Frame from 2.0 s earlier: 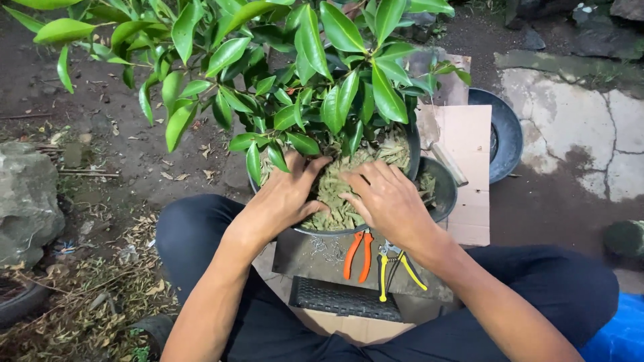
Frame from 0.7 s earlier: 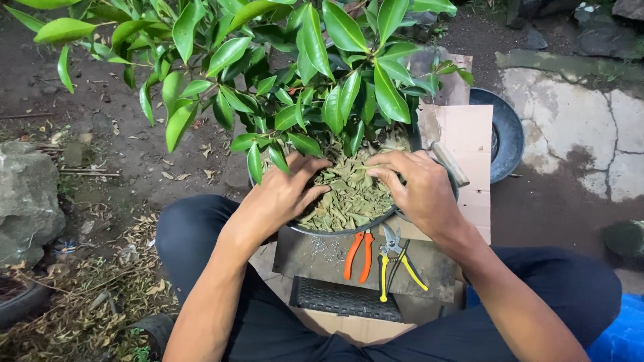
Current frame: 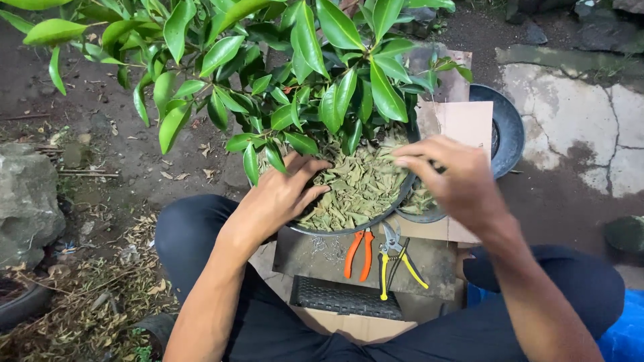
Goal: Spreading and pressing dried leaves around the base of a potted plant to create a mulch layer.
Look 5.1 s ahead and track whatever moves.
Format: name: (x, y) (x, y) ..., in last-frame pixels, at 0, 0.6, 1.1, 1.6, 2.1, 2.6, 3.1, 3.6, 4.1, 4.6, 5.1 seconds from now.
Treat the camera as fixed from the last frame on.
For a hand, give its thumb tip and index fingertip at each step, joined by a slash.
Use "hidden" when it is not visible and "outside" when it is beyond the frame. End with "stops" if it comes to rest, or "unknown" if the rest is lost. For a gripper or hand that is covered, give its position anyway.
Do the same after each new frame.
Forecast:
dried leaf mulch: (352, 189) (358, 184) (341, 194) (329, 195) (326, 196) (327, 185) (336, 189) (329, 195) (330, 187) (334, 194) (343, 192)
small dried leaf stem: (390, 158) (449, 167) hidden hidden hidden hidden hidden hidden hidden hidden hidden
left hand: (323, 190)/(327, 164) (324, 189)/(324, 166) (328, 193)/(332, 164) (320, 195)/(322, 152) (308, 196)/(310, 166) (304, 218)/(306, 167) (322, 220)/(324, 161) (321, 191)/(320, 171) (317, 213)/(320, 177) (333, 216)/(338, 170) (329, 209)/(334, 170)
right hand: (402, 160)/(395, 156) (467, 173)/(462, 166) (352, 195)/(346, 172) (337, 202)/(335, 170) (347, 199)/(344, 178) (338, 202)/(320, 193) (355, 208)/(349, 189) (339, 210)/(340, 182) (341, 208)/(338, 186) (342, 199)/(341, 174) (357, 182)/(363, 167)

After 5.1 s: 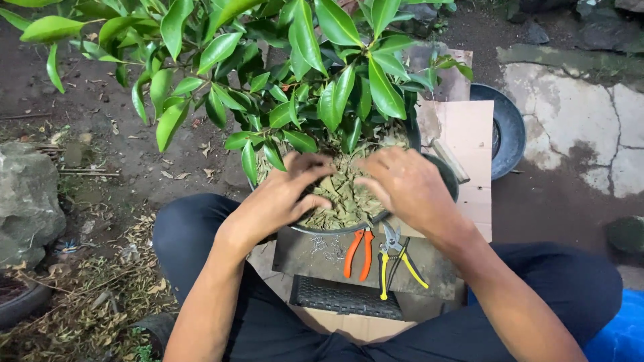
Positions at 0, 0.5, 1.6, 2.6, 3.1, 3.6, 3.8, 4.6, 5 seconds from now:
dried leaf mulch: (343, 191) (335, 197) (327, 191) (328, 196) (340, 192) (351, 190) (353, 183) (347, 190) (335, 193)
left hand: (328, 208)/(334, 169) (323, 193)/(323, 169) (304, 220)/(295, 163) (318, 191)/(316, 153) (321, 188)/(321, 157) (320, 188)/(317, 162) (322, 191)/(303, 155) (319, 164)/(293, 167) (312, 174)/(304, 156)
right hand: (357, 181)/(363, 166) (344, 189)/(339, 171) (344, 191)/(345, 160) (333, 189)/(332, 169) (363, 176)/(357, 168) (383, 167)/(376, 158) (426, 163)/(417, 154) (383, 114)/(374, 112) (376, 168)/(356, 162)

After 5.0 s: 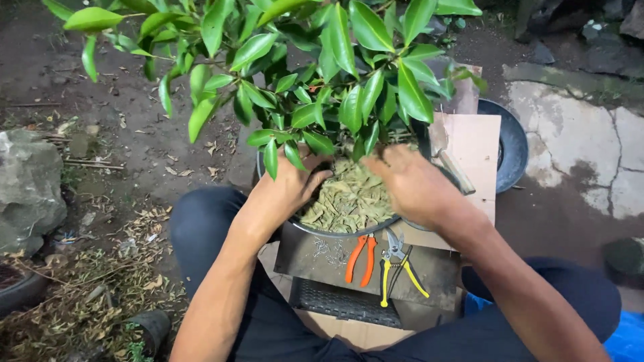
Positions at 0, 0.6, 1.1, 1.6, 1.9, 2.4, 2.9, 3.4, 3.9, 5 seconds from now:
dried leaf mulch: (349, 196) (341, 196) (341, 195) (346, 194) (343, 198) (351, 196) (352, 199) (346, 196) (358, 195) (368, 190)
left hand: (328, 176)/(321, 159) (313, 214)/(314, 156) (321, 203)/(323, 161) (325, 184)/(322, 158) (332, 191)/(337, 155) (341, 202)/(339, 158) (340, 207)/(343, 157) (333, 196)/(337, 160) (337, 193)/(338, 168) (331, 188)/(327, 164)
right hand: (390, 173)/(370, 167) (359, 187)/(351, 157) (355, 195)/(351, 156) (365, 187)/(381, 152) (351, 196)/(348, 162) (364, 185)/(372, 167) (364, 197)/(357, 177) (361, 199)/(352, 179) (379, 180)/(368, 166) (456, 185)/(461, 188)

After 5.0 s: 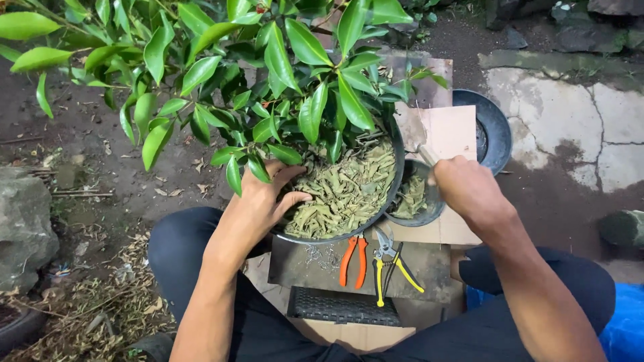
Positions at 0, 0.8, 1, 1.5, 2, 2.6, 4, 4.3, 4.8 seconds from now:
dried leaf mulch: (344, 194) (323, 198) (318, 201) (321, 201) (318, 203) (321, 199) (326, 200) (331, 199) (342, 191)
dried leaf sprig: hidden hidden hidden hidden hidden hidden hidden (347, 165) (397, 180)
left hand: (307, 196)/(302, 172) (309, 210)/(309, 173) (309, 202)/(305, 168) (312, 210)/(312, 168) (307, 197)/(305, 177) (303, 198)/(302, 177) (310, 194)/(302, 186) (312, 195)/(302, 184) (307, 195)/(302, 177)
right hand: (436, 180)/(441, 182) (331, 207)/(333, 166) (325, 204)/(324, 174) (330, 198)/(326, 165) (326, 196)/(326, 177) (336, 191)/(335, 184) (340, 181)/(341, 178) (349, 174)/(348, 164) (417, 183)/(404, 176)

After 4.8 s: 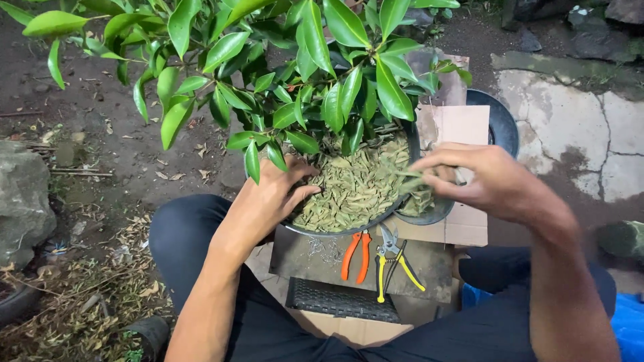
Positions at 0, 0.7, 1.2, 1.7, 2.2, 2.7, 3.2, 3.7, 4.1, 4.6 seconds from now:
dried leaf mulch: (352, 188) (341, 193) (328, 196) (336, 191) (335, 194) (327, 197) (331, 194) (316, 195) (315, 199) (322, 196)
left hand: (316, 190)/(312, 171) (327, 195)/(326, 161) (325, 227)/(323, 169) (326, 219)/(322, 155) (306, 176)/(309, 158) (305, 171)/(298, 160) (305, 180)/(294, 162) (290, 179)/(285, 180) (286, 178)/(292, 169) (300, 201)/(292, 185)
right hand: (429, 182)/(416, 175) (361, 187)/(349, 165) (334, 221)/(326, 165) (343, 201)/(343, 160) (358, 172)/(364, 158) (325, 197)/(319, 159) (353, 182)/(366, 157) (335, 186)/(335, 171) (333, 187)/(327, 185) (333, 191)/(327, 183)

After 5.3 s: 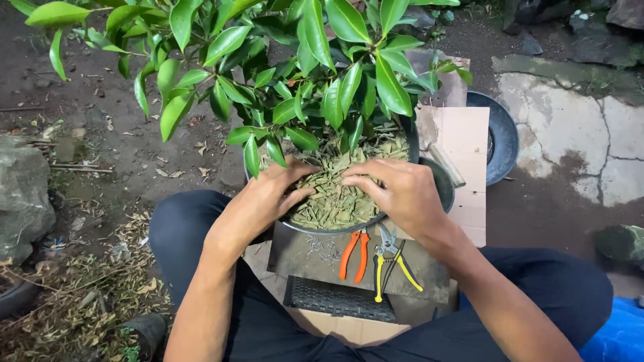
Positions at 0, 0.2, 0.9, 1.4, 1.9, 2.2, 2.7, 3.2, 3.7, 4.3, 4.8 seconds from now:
dried leaf mulch: (336, 191) (337, 191) (351, 185) (340, 189) (335, 190) (332, 190) (334, 190) (347, 189) (347, 192) (347, 190) (355, 187)
left hand: (313, 193)/(314, 170) (311, 194)/(314, 171) (311, 192)/(311, 173) (330, 204)/(334, 162) (327, 199)/(330, 157) (318, 196)/(321, 163) (316, 192)/(320, 160) (332, 207)/(333, 160) (342, 225)/(344, 165) (327, 189)/(332, 154) (334, 199)/(335, 160)
right hand: (349, 182)/(346, 178) (351, 177)/(349, 172) (420, 169)/(418, 166) (357, 202)/(346, 161) (339, 195)/(341, 156) (346, 184)/(340, 153) (345, 193)/(343, 158) (356, 185)/(365, 159) (354, 191)/(351, 174) (364, 176)/(357, 166) (384, 163)/(372, 153)

